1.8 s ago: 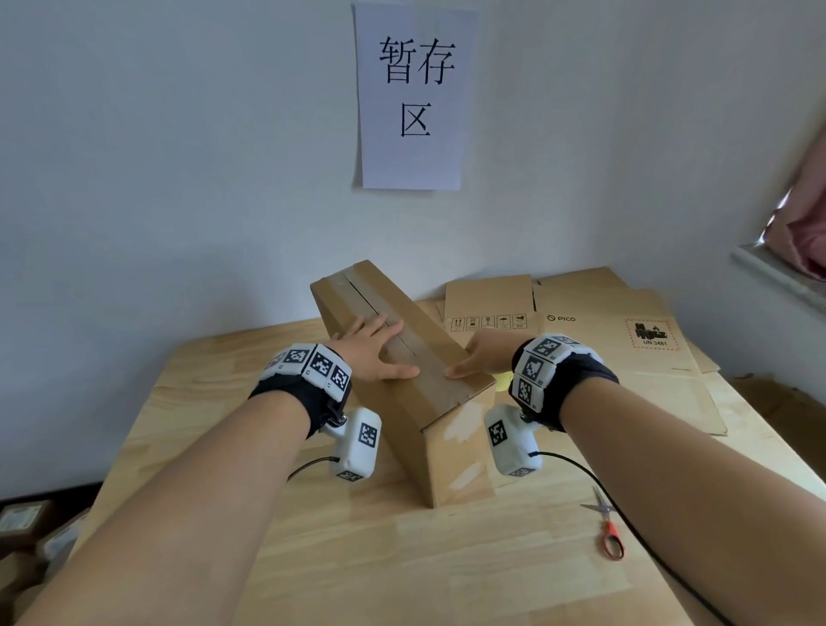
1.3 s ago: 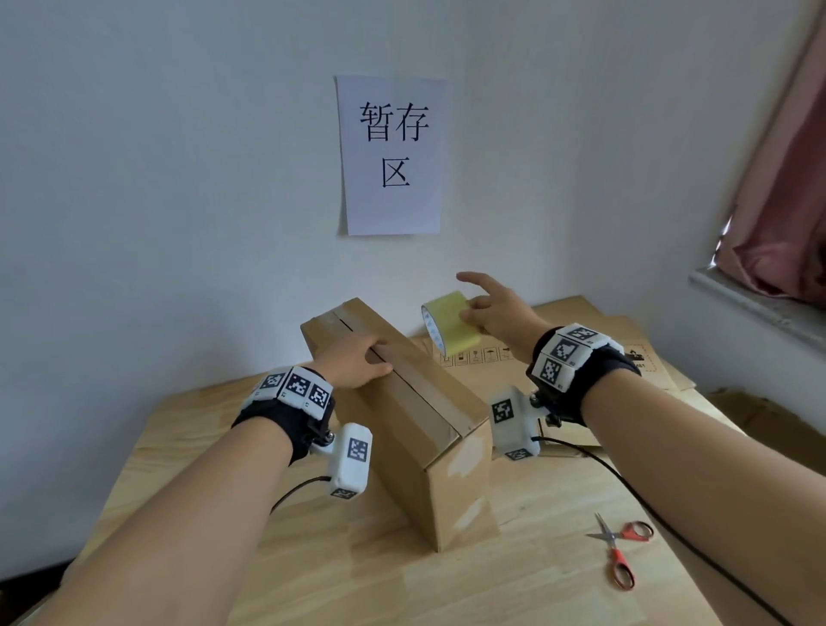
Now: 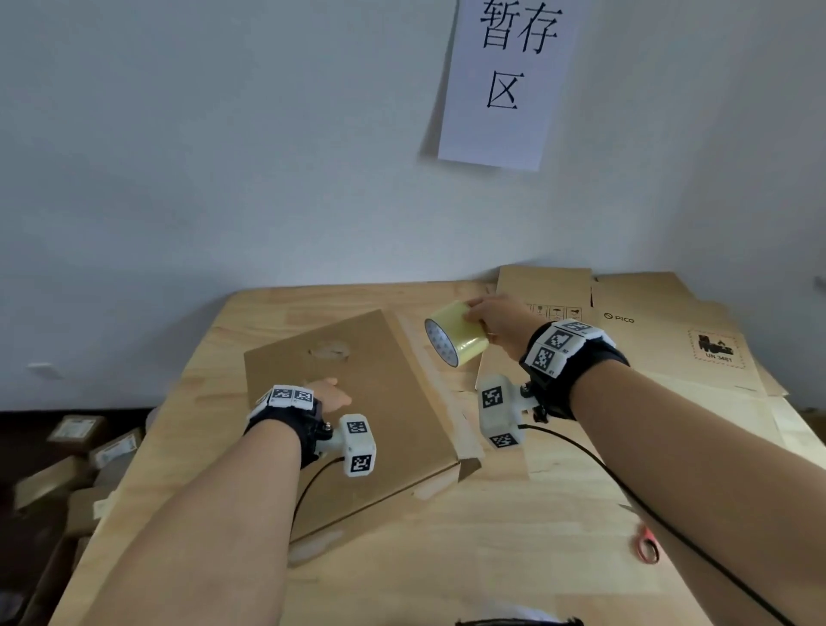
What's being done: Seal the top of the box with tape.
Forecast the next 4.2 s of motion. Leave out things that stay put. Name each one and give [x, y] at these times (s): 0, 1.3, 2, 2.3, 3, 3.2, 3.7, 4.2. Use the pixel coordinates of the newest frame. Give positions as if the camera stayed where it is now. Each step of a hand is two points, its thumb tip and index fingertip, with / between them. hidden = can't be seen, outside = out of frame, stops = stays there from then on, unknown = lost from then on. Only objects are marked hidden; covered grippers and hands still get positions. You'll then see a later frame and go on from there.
brown cardboard box: [361, 413] [403, 429] stops
roll of yellowish clear tape: [456, 334] [490, 245] [484, 253] [484, 250] [485, 255] [484, 252] [486, 253] [490, 261]
left hand: [347, 402]/[333, 379] [467, 239]/[476, 253] [461, 243]/[468, 256] [449, 235]/[474, 227] [449, 244]/[470, 229] [445, 247]/[466, 237] [453, 242]/[473, 220] [454, 250]/[476, 231]
right hand: [464, 318]/[463, 312] [510, 218]/[508, 228] [503, 230]/[481, 244] [496, 236]/[477, 247] [486, 243]/[484, 239] [488, 244]/[486, 239] [492, 257]/[487, 242] [485, 260]/[481, 251]

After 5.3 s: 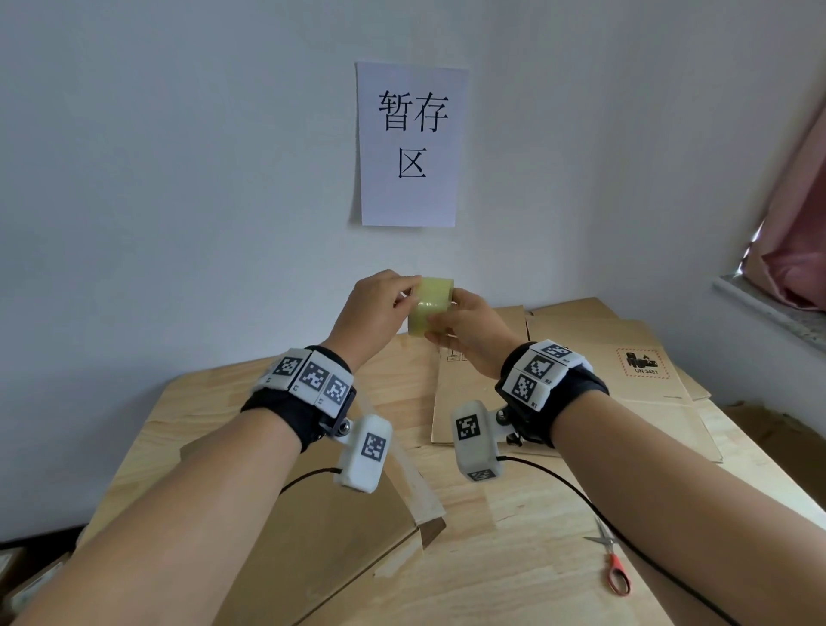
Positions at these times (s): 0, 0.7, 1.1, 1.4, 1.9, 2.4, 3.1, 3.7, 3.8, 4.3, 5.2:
roll of yellowish clear tape: [430, 306] [436, 292] [434, 287] [435, 293] [434, 326] [436, 317] [443, 310] [452, 311] [455, 312] [435, 322] [432, 354]
left hand: [414, 291]/[422, 286] [408, 282]/[408, 286] [394, 277]/[397, 285] [397, 292]/[404, 287] [416, 315]/[414, 320] [413, 308]/[409, 311] [419, 299]/[419, 302] [442, 297]/[444, 303] [452, 305]/[454, 309] [413, 285]/[413, 288] [397, 291]/[401, 293]
right hand: [428, 318]/[422, 296] [431, 306]/[429, 280] [435, 304]/[428, 288] [438, 308]/[429, 296] [440, 335]/[431, 326] [437, 319]/[435, 302] [437, 327]/[435, 308] [450, 321]/[460, 320] [451, 321]/[464, 320] [432, 323]/[442, 334] [427, 326]/[423, 321]

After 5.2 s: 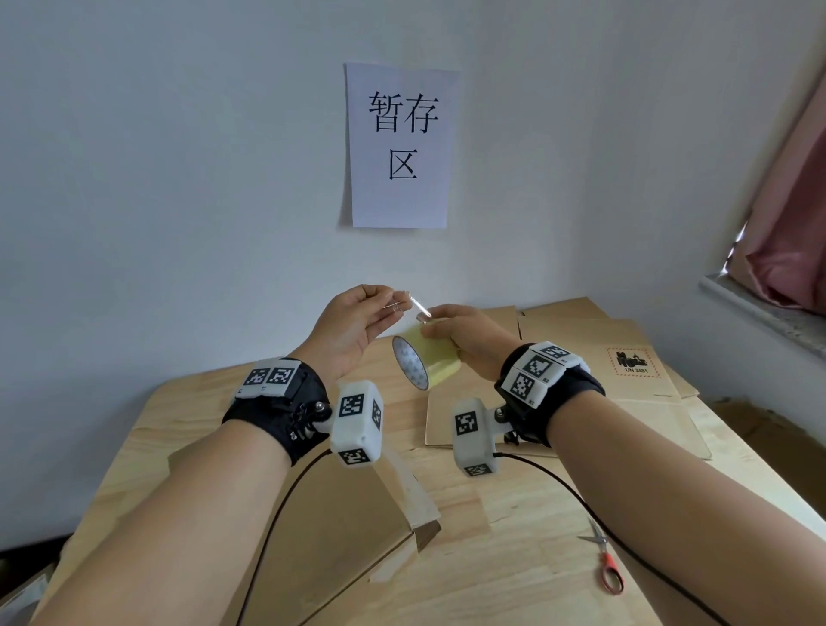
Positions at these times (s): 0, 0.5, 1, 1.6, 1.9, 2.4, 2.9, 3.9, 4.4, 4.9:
brown cardboard box: [328, 519] [328, 519] [283, 507] [344, 441] [394, 432] [431, 430] [469, 411] [446, 403] [421, 409] [424, 428]
roll of yellowish clear tape: [426, 356] [433, 444] [397, 535] [434, 523] [475, 475] [538, 416] [564, 366] [518, 394] [475, 382] [445, 374]
left hand: [390, 293]/[394, 295] [244, 409]/[234, 398] [211, 555]/[195, 591] [324, 426]/[300, 405] [392, 413]/[370, 384] [449, 420]/[414, 385] [499, 410]/[465, 357] [402, 310]/[375, 292] [360, 330]/[339, 329] [356, 366]/[333, 352]
right hand: [421, 328]/[417, 322] [421, 410]/[425, 415] [374, 501]/[374, 505] [416, 489]/[416, 490] [468, 444]/[467, 457] [524, 379]/[532, 388] [558, 322]/[554, 334] [524, 354]/[515, 349] [477, 341]/[473, 348] [416, 332]/[423, 341]

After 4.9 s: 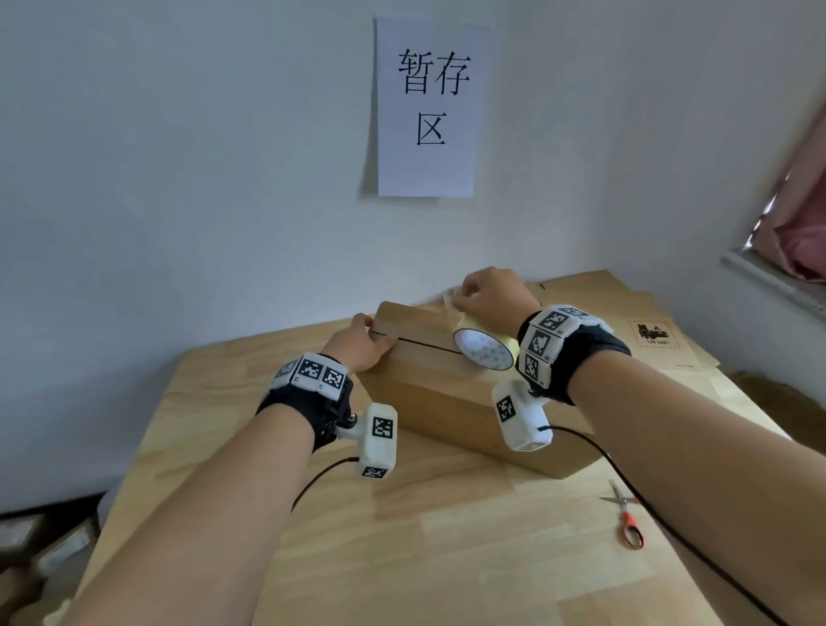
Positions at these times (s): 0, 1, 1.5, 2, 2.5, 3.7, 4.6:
roll of yellowish clear tape: [485, 341] [454, 322] [453, 330] [453, 333] [457, 336] [454, 335] [451, 330]
left hand: [394, 332]/[369, 320] [386, 306]/[391, 312] [415, 277]/[415, 303] [409, 304]/[413, 306] [417, 307]/[420, 310] [404, 314]/[412, 298] [416, 307]/[417, 313]
right hand: [457, 299]/[463, 309] [421, 292]/[427, 297] [407, 297]/[430, 305] [405, 304]/[429, 308] [418, 308]/[430, 307] [408, 311]/[431, 309] [420, 288]/[433, 284]

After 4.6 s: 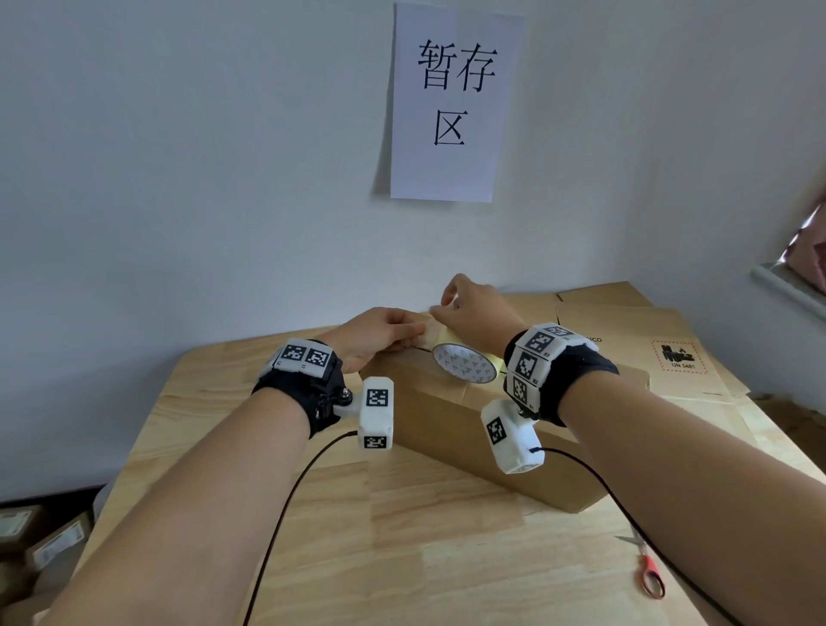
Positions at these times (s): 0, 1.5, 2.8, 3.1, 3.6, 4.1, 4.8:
roll of yellowish clear tape: [465, 355] [483, 336] [465, 345] [459, 350] [461, 345] [452, 349] [450, 343]
left hand: [426, 326]/[427, 333] [387, 306]/[386, 319] [381, 294]/[381, 311] [379, 289]/[370, 303] [373, 304]/[367, 320] [352, 298]/[346, 317] [363, 319]/[364, 332]
right hand: [431, 307]/[446, 302] [458, 288]/[468, 299] [450, 301]/[456, 310] [452, 305]/[457, 316] [428, 301]/[451, 308] [432, 304]/[449, 319] [437, 305]/[447, 313]

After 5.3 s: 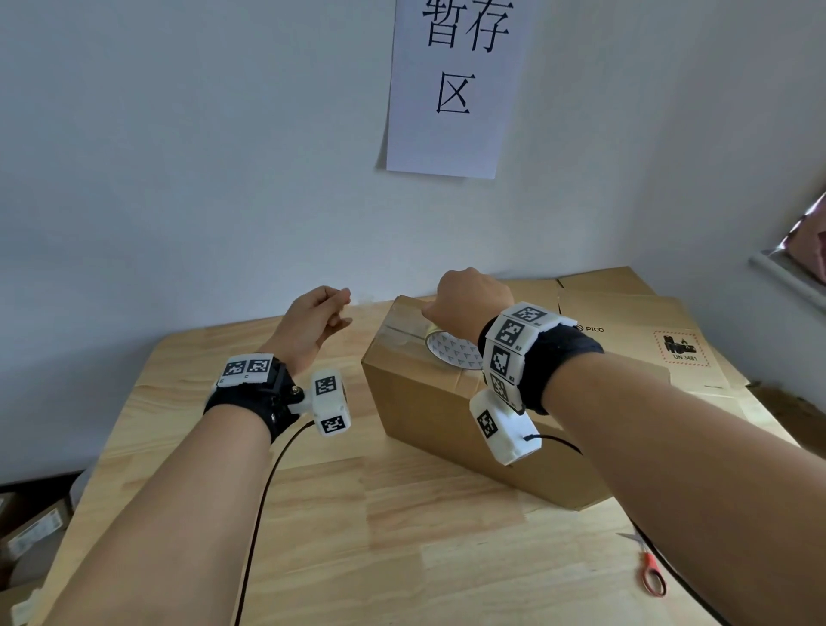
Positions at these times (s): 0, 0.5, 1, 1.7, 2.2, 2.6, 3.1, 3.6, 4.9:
roll of yellowish clear tape: [456, 346] [455, 346] [455, 344] [453, 346] [456, 348] [456, 344] [459, 335] [507, 364] [496, 371]
left hand: [347, 294]/[347, 306] [367, 315]/[363, 324] [384, 335]/[381, 342] [359, 319]/[380, 331] [420, 357]/[412, 290] [400, 390]/[416, 296] [397, 389]/[417, 298] [405, 397]/[422, 304] [412, 304]/[412, 324]
right hand: [445, 303]/[454, 314] [444, 301]/[455, 314] [443, 302]/[454, 314] [444, 303]/[454, 313] [439, 301]/[455, 316] [436, 298]/[454, 312] [424, 291]/[441, 297] [466, 321]/[488, 324] [489, 321]/[498, 339]

